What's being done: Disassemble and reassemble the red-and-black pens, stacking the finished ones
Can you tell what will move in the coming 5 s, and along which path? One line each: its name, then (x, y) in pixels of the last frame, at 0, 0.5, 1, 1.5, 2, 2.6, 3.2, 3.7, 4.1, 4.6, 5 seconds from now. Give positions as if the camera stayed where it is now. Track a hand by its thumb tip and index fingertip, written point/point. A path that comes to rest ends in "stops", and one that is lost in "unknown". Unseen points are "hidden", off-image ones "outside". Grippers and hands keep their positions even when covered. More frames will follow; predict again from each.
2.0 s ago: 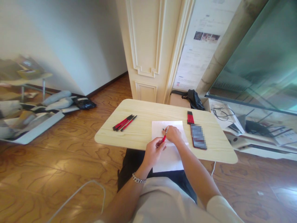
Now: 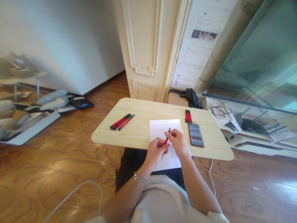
red-and-black pen: (166, 142) (168, 142) (168, 142) (168, 142) (168, 142) (168, 142) (161, 135) (173, 136) (183, 137) (183, 137) (186, 134)
left hand: (169, 144)/(167, 145) (170, 144)/(169, 144) (170, 145)/(169, 145) (170, 145)/(169, 146) (171, 146)/(170, 146) (171, 145)/(170, 146) (165, 136)/(163, 135) (170, 141)/(170, 136) (157, 136)/(158, 135) (158, 137)/(159, 136) (164, 132)/(166, 128)
right hand: (168, 133)/(169, 137) (173, 130)/(171, 133) (174, 130)/(170, 131) (173, 131)/(171, 134) (173, 131)/(171, 132) (174, 132)/(170, 133) (172, 136)/(169, 135) (185, 129)/(181, 130) (194, 126)/(187, 130) (192, 127)/(188, 130) (196, 124)/(191, 127)

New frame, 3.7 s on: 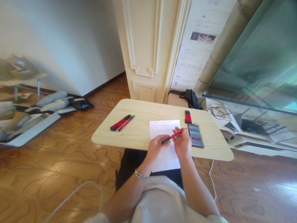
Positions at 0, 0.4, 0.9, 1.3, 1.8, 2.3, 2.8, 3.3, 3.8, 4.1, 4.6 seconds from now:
red-and-black pen: (172, 136) (182, 137) (182, 138) (186, 135) (179, 123) (178, 124) (178, 124) (184, 123) (184, 127) (179, 126) (170, 131)
left hand: (170, 142)/(169, 137) (157, 137)/(158, 136) (157, 138)/(159, 136) (164, 132)/(165, 129) (167, 132)/(167, 128) (167, 133)/(167, 128) (168, 132)/(168, 129) (167, 133)/(167, 129) (165, 131)/(166, 130) (172, 137)/(173, 136) (167, 129)/(169, 130)
right hand: (184, 130)/(181, 131) (193, 127)/(186, 131) (191, 127)/(187, 130) (196, 124)/(191, 127) (189, 116)/(179, 120) (172, 123)/(172, 124) (173, 124)/(172, 125) (182, 118)/(180, 120) (194, 118)/(186, 125) (192, 116)/(187, 116) (179, 132)/(179, 132)

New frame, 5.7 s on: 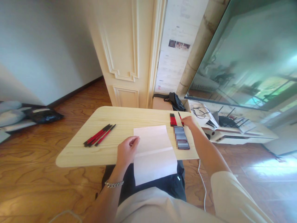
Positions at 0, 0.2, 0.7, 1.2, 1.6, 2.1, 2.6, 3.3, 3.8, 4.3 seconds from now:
red-and-black pen: (105, 135) (105, 135) (105, 135) (105, 135) (104, 136) (111, 134) (148, 143) (150, 146) (152, 146) (150, 144)
left hand: (139, 140)/(139, 138) (134, 141)/(134, 140) (134, 142)/(134, 141) (127, 142)/(128, 140) (103, 141)/(102, 142) (108, 140)/(109, 142) (148, 148)/(148, 146) (144, 147)/(144, 149) (143, 147)/(142, 150) (150, 141)/(153, 146)

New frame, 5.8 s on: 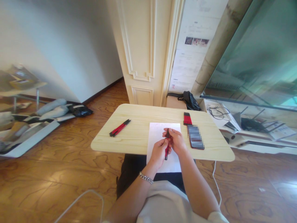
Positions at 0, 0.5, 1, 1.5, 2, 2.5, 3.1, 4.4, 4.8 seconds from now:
red-and-black pen: (167, 146) (166, 147) (166, 147) (166, 148) (166, 148) (165, 148) (162, 153) (159, 155) (158, 156)
black pen grip tip: (168, 133) (168, 133) (167, 133) (167, 134) (167, 134) (167, 134) (168, 125) (158, 134) (158, 134)
left hand: (168, 140)/(171, 145) (169, 140)/(170, 141) (168, 140)/(169, 141) (168, 141)/(169, 140) (168, 142)/(169, 140) (167, 141)/(169, 140) (165, 144)/(167, 142) (162, 144)/(163, 143) (161, 145)/(162, 144)
right hand: (170, 129)/(166, 130) (170, 129)/(166, 130) (169, 130)/(166, 131) (168, 131)/(167, 132) (168, 132)/(165, 131) (167, 132)/(166, 131) (169, 123)/(167, 122) (164, 126)/(164, 129) (166, 128)/(167, 132)

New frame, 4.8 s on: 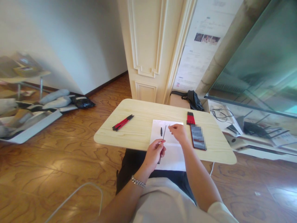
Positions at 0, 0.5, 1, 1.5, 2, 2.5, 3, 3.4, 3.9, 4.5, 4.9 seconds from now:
red-and-black pen: (161, 153) (162, 153) (163, 154) (163, 154) (167, 147) (172, 138) (174, 135) (175, 134) stops
thin pen ink refill: (164, 133) (165, 132) (175, 126) (170, 130) stops
left hand: (164, 143)/(165, 142) (165, 142)/(166, 141) (167, 144)/(168, 142) (166, 142)/(166, 140) (165, 137)/(165, 135) (166, 136)/(165, 133) (157, 133)/(156, 132) (155, 133)/(154, 132) (157, 136)/(157, 135) stops
right hand: (170, 126)/(170, 130) (167, 129)/(167, 133) (173, 127)/(172, 129) (170, 132)/(171, 134) (169, 141)/(167, 139) (172, 136)/(171, 134) (174, 132)/(173, 132) (177, 131)/(176, 132) (184, 133)/(182, 135) (173, 130)/(176, 132) (175, 129)/(176, 133)

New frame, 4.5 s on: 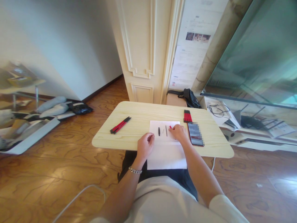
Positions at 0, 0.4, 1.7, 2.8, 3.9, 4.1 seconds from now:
red-and-black pen: (172, 131) (173, 131) (178, 136) (163, 138) stops
left hand: (154, 137)/(155, 136) (154, 136)/(154, 135) (154, 136)/(155, 135) (168, 139)/(168, 137) stops
right hand: (170, 129)/(174, 131) (172, 128)/(174, 132) (174, 131)/(175, 132) (175, 130)/(173, 130) (168, 133)/(165, 131) (168, 134)/(166, 133)

